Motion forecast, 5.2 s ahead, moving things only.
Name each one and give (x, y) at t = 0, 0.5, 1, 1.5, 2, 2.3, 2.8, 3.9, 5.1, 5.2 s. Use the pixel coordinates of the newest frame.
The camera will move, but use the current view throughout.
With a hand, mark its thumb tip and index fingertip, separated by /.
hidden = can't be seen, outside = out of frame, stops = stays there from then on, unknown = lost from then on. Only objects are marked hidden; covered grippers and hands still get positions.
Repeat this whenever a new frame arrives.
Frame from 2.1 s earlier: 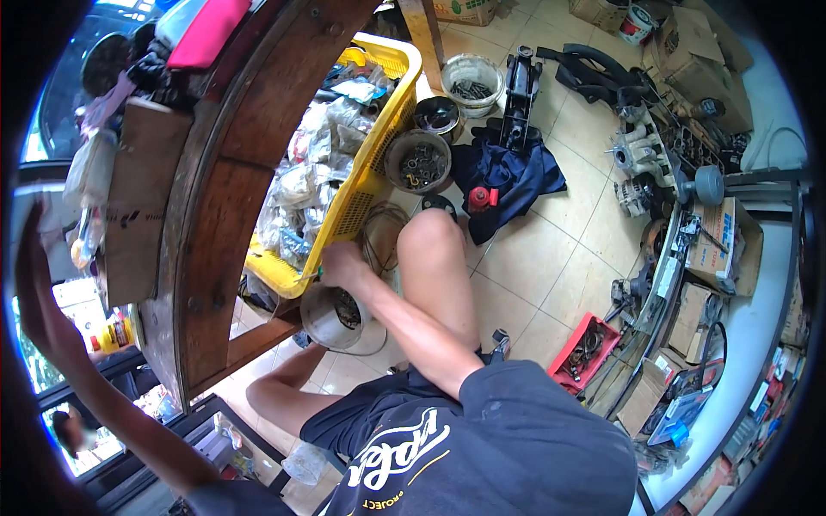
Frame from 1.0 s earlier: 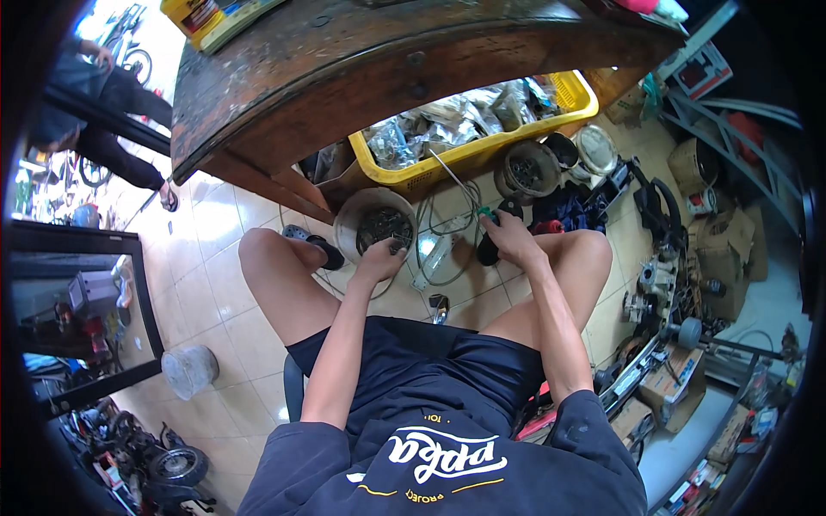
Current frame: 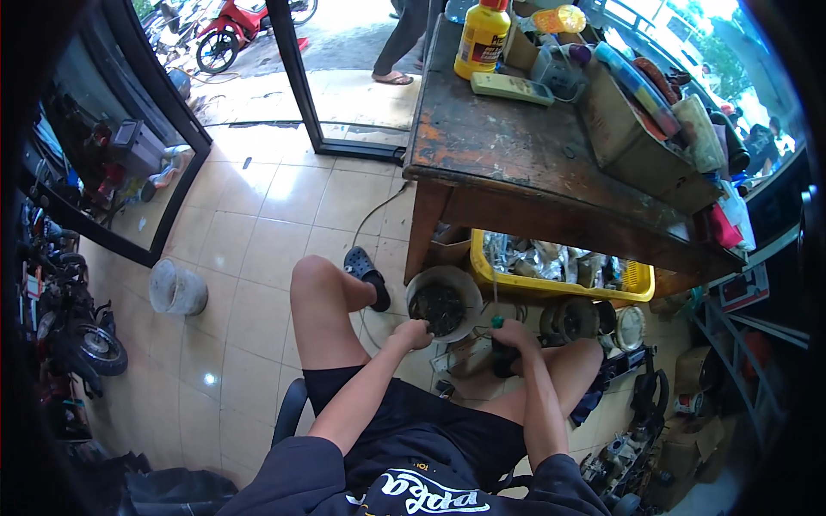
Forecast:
green-handled long screwdriver: (497, 311) (503, 327) (512, 332) (521, 334) (511, 332) (517, 342) hidden (506, 340) (504, 340) (510, 344)
left hand: (433, 335)/(426, 329) (438, 334)/(434, 324) (437, 335)/(435, 328) (440, 351)/(436, 345) (427, 349)/(421, 341) (424, 352)/(420, 344) (482, 289)/(486, 288) (513, 303)/(522, 297) stops
right hand: (491, 329)/(500, 331) (505, 344)/(508, 346) (520, 357)/(502, 361) (534, 343)/(508, 348) (531, 342)/(501, 348) (543, 349)/(514, 357) (516, 334)/(497, 330) (523, 363)/(496, 365) (523, 365)/(492, 357) (525, 366)/(492, 356)

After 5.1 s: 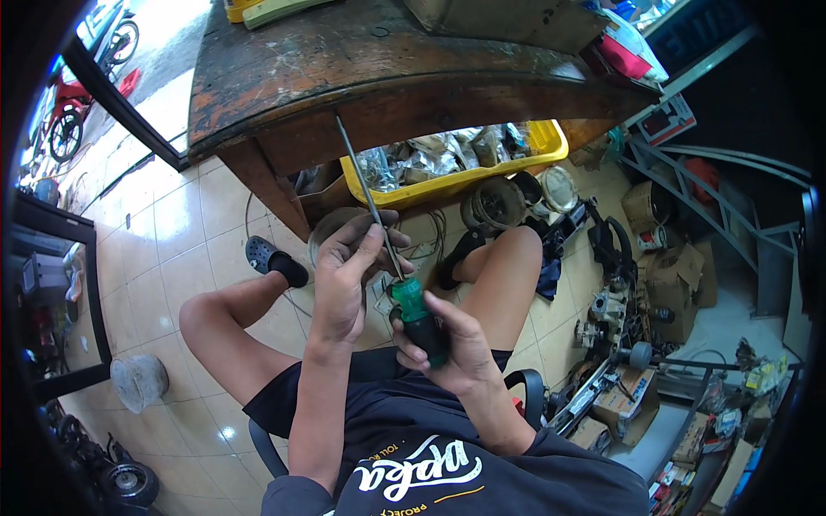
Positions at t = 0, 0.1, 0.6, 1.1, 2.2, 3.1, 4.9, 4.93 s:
green-handled long screwdriver: (399, 273) (407, 275) (391, 286) (267, 291) (170, 494) hidden hidden hidden
left hand: (379, 228)/(397, 218) (382, 227)/(399, 217) (377, 233)/(389, 224) (258, 288)/(259, 277) (164, 495)/(162, 488) unknown
right hand: (438, 290)/(400, 296) (440, 290)/(396, 296) (429, 302)/(390, 303) (309, 299)/(290, 308) (309, 264)/(307, 264) (385, 213)/(390, 201) (398, 201)/(406, 187) (398, 201)/(406, 187)

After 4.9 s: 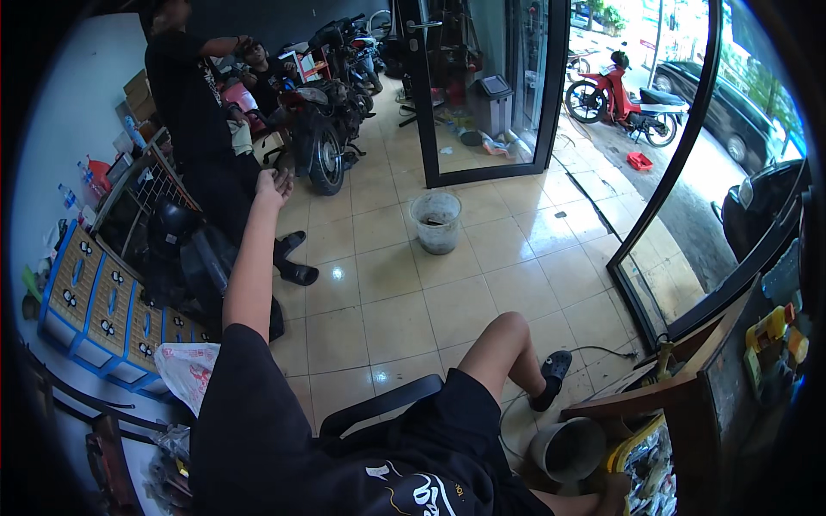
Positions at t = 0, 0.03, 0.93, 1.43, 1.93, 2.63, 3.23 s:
metal T-handle wrench: hidden hidden hidden hidden hidden (263, 110) (223, 118)
left hand: (277, 170)/(283, 169) (276, 171)/(282, 169) (280, 172)/(286, 169) (281, 167)/(287, 165) (277, 164)/(282, 162) (277, 142)/(287, 150) (210, 147)/(220, 158)

